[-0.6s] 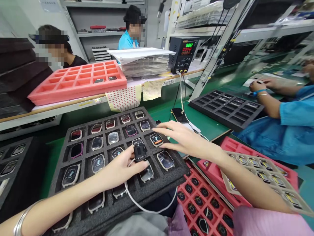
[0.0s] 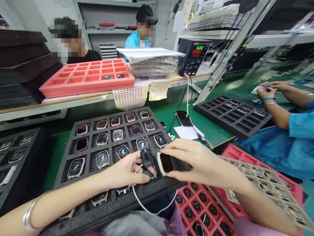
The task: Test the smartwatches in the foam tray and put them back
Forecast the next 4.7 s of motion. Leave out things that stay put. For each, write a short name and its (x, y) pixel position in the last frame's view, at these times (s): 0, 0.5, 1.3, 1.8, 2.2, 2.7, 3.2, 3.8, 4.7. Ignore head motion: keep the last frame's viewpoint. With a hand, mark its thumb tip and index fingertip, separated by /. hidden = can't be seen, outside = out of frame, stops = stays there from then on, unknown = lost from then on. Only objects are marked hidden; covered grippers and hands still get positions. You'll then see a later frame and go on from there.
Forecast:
silver smartwatch: (166, 163) (145, 156) (147, 163) (147, 164) (147, 164) (147, 165) (170, 158) (169, 157) (168, 154)
silver smartwatch: (150, 172) (150, 172) (150, 172) (150, 172) (150, 172) (150, 172) (150, 172) (144, 164) (118, 162)
black charging dock with white cable: (147, 158) hidden hidden hidden hidden hidden (138, 155) (116, 159) hidden
left hand: (154, 179)/(155, 162) (153, 158)/(151, 158) (154, 168)/(155, 163) (155, 168)/(155, 165) (155, 170)/(155, 166) (155, 170)/(156, 166) (150, 160)/(147, 162) (123, 169)/(124, 164) (122, 164)/(125, 163)
right hand: (167, 169)/(160, 153) (146, 162)/(141, 151) (147, 175)/(142, 151) (147, 175)/(142, 153) (148, 176)/(143, 154) (148, 177)/(143, 153) (171, 169)/(163, 151) (146, 167)/(137, 161) (124, 169)/(110, 156)

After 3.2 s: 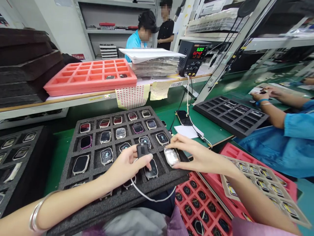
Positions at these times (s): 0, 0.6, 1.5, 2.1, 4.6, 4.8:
silver smartwatch: (151, 169) (147, 161) (123, 159) (125, 162) hidden hidden
silver smartwatch: (127, 180) (127, 180) (127, 180) (127, 180) (110, 173) (109, 166)
black charging dock with white cable: (143, 151) (121, 155) hidden hidden hidden hidden
left hand: (155, 157)/(151, 159) (129, 165)/(129, 161) (129, 160)/(130, 159) (129, 165)/(132, 161) unknown
right hand: (173, 165)/(166, 149) (149, 164)/(140, 159) (129, 165)/(116, 152) (129, 170)/(117, 153) (110, 181)/(104, 163) (111, 178)/(104, 164)

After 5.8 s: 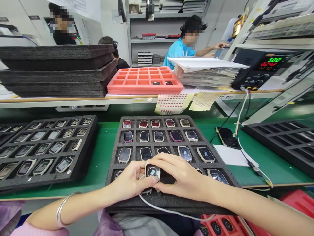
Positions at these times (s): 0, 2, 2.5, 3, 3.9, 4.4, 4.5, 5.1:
silver smartwatch: (153, 173) hidden hidden hidden hidden (163, 179) stops
silver smartwatch: hidden hidden hidden (119, 167) (129, 175) (140, 177) (142, 182) hidden
black charging dock with white cable: hidden hidden hidden hidden hidden (127, 175) (116, 170) (92, 214)

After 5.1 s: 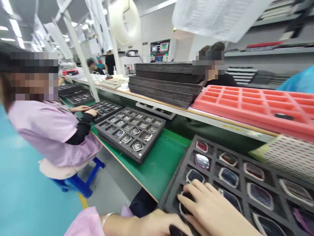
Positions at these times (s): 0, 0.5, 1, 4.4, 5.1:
silver smartwatch: (187, 205) (212, 195) (194, 198) (194, 206) (199, 208)
black charging dock with white cable: (178, 231) (180, 177) hidden hidden hidden
left hand: outside (181, 186)/(190, 188) (215, 214)/(211, 210) (174, 188)/(177, 184) (209, 216)/(206, 208)
right hand: (186, 207)/(183, 205) (215, 207)/(203, 182) (205, 216)/(195, 188) unknown

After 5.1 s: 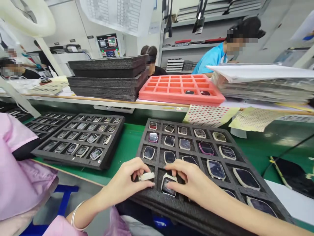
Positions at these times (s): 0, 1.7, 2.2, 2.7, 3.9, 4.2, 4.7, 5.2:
silver smartwatch: (169, 185) hidden hidden (177, 167) (173, 173) (174, 174) (176, 174) (180, 175)
silver smartwatch: (146, 177) hidden hidden (154, 164) (153, 170) stops

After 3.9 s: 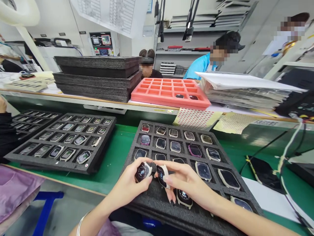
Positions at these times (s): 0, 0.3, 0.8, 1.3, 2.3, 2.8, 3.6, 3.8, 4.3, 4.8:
silver smartwatch: (212, 200) (212, 200) (212, 200) (212, 200) (212, 200) (212, 200) (212, 200) (212, 200) (212, 200) (222, 216)
silver smartwatch: (184, 197) (184, 197) (184, 197) (184, 197) (184, 197) (184, 197) (184, 197) (184, 197) (184, 197) (191, 209)
silver smartwatch: (162, 176) (163, 177) (165, 177) (169, 177) (168, 175) (168, 176) (158, 187) stops
silver smartwatch: (143, 172) (143, 174) (143, 174) (142, 174) (147, 171) (147, 172) (140, 169) (140, 169) (134, 181) (135, 182)
left hand: (150, 176)/(154, 163) (150, 177)/(154, 163) (150, 178)/(153, 163) (152, 177)/(153, 161) (147, 170)/(153, 158) (149, 173)/(153, 159) (144, 166)/(146, 158) (144, 166)/(147, 158) (148, 191)/(146, 168) (191, 200)/(187, 196)
right hand: (162, 176)/(152, 159) (163, 178)/(152, 161) (165, 178)/(154, 163) (171, 180)/(157, 162) (169, 170)/(159, 155) (166, 174)/(159, 160) (193, 190)/(186, 181) (203, 199)/(194, 191) (215, 211)/(204, 203) (213, 210)/(211, 197)

